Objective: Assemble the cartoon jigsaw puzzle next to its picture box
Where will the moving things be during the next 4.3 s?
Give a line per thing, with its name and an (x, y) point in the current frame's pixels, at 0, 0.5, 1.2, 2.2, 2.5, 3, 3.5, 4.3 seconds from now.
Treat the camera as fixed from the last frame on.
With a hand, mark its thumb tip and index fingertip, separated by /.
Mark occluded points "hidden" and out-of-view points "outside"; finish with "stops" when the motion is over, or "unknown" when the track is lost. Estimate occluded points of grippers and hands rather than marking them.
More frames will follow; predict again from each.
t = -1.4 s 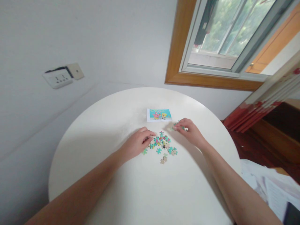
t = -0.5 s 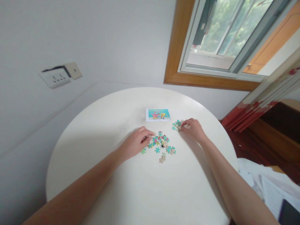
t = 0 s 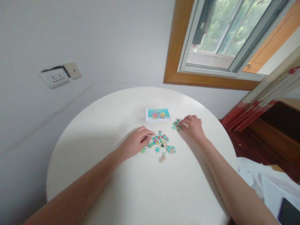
beige patterned jigsaw piece: (164, 157) (164, 157) (161, 155) (179, 125) (179, 123) hidden hidden hidden
multicolored jigsaw piece: (172, 151) (172, 151) (172, 151) (172, 151) (172, 151) (171, 152) (170, 150) (183, 123)
right hand: (182, 125)/(180, 124) (172, 147)/(167, 148) (165, 154)/(162, 154) (179, 126)/(179, 125) (180, 126)/(180, 124) (174, 153)/(172, 152) (170, 154)/(170, 151) (186, 124)/(183, 125)

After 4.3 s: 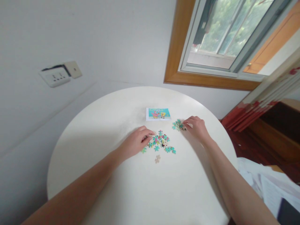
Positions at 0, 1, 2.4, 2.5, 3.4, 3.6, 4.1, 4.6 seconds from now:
right hand: (186, 124)/(183, 125) (172, 152)/(167, 151) (167, 148)/(163, 150) (168, 148)/(164, 151) (173, 140)/(169, 143) (172, 142)/(171, 142) (165, 148)/(162, 145) (164, 149)/(162, 146)

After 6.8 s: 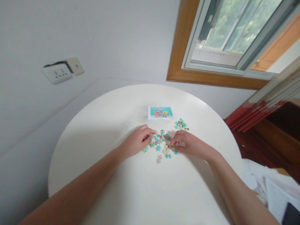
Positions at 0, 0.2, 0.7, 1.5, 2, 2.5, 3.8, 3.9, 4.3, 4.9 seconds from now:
pale jigsaw piece: hidden hidden hidden (160, 140) (171, 129) (186, 120) hidden hidden hidden hidden
left hand: (151, 136)/(156, 135) (151, 137)/(156, 135) (151, 137)/(156, 135) (154, 144)/(156, 140) (154, 142)/(153, 140) (154, 136)/(154, 135) (148, 137)/(153, 133) (149, 138)/(154, 133) (153, 140)/(156, 134) (149, 138)/(154, 135)
right hand: (174, 147)/(170, 149) (173, 149)/(168, 152) (170, 140)/(170, 136) (164, 143)/(159, 139) (173, 129)/(174, 132) (188, 120)/(187, 121) (153, 147)/(152, 142) (155, 146)/(153, 143) (159, 141)/(157, 139) (161, 139)/(159, 139)

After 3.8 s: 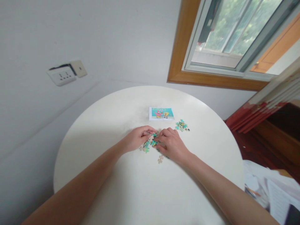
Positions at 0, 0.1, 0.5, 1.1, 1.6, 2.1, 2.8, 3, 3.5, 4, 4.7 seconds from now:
left hand: (150, 138)/(155, 133) (151, 138)/(155, 134) (155, 140)/(158, 135) (151, 139)/(156, 135) (152, 143)/(157, 140) (155, 138)/(158, 135) (149, 132)/(153, 130) (145, 133)/(150, 132) (148, 135)/(153, 133) (150, 137)/(154, 134) (147, 129)/(146, 129)
right hand: (155, 147)/(154, 142) (156, 146)/(154, 143) (160, 141)/(158, 140) (162, 139)/(161, 139) (163, 143)/(160, 140) (164, 135)/(163, 138) (185, 123)/(184, 123) (172, 134)/(169, 134) (167, 139)/(163, 136) (164, 139)/(160, 137) (163, 128)/(161, 130)

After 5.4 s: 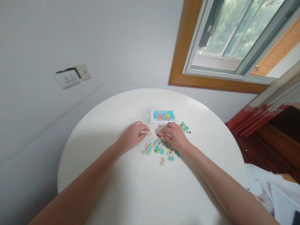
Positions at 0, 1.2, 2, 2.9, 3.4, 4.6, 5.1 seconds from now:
green patterned jigsaw piece: hidden (151, 149) (184, 123) hidden hidden hidden hidden
cardboard-backed jigsaw piece: hidden hidden (145, 148) (155, 137) (186, 120) hidden hidden
left hand: (146, 133)/(149, 133) (146, 150)/(147, 144) (147, 149)/(145, 148) (154, 141)/(152, 136) (152, 135)/(150, 133) (145, 149)/(147, 145) (146, 144)/(146, 144)
right hand: (162, 135)/(160, 135) (153, 152)/(153, 150) (186, 123)/(184, 124) (159, 138)/(155, 139) (188, 120)/(187, 121) (151, 154)/(152, 147) (154, 153)/(152, 148)

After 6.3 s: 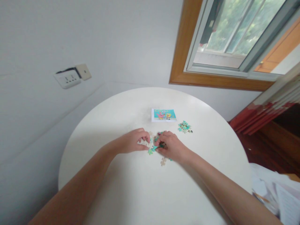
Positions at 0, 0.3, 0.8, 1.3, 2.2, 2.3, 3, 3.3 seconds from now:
turquoise jigsaw piece: (155, 148) (155, 147) (184, 122) hidden hidden hidden hidden hidden
left hand: (148, 148)/(148, 144) (147, 147)/(149, 142) (149, 144)/(149, 142) (150, 138)/(148, 141) (144, 138)/(144, 138) (144, 139)/(144, 138) (142, 145)/(142, 143) (143, 145)/(145, 141)
right hand: (158, 150)/(157, 147) (159, 149)/(156, 149) (187, 123)/(185, 121) (176, 127)/(171, 126) (190, 121)/(190, 124) (192, 120)/(191, 122) (147, 148)/(149, 146) (150, 145)/(150, 145)

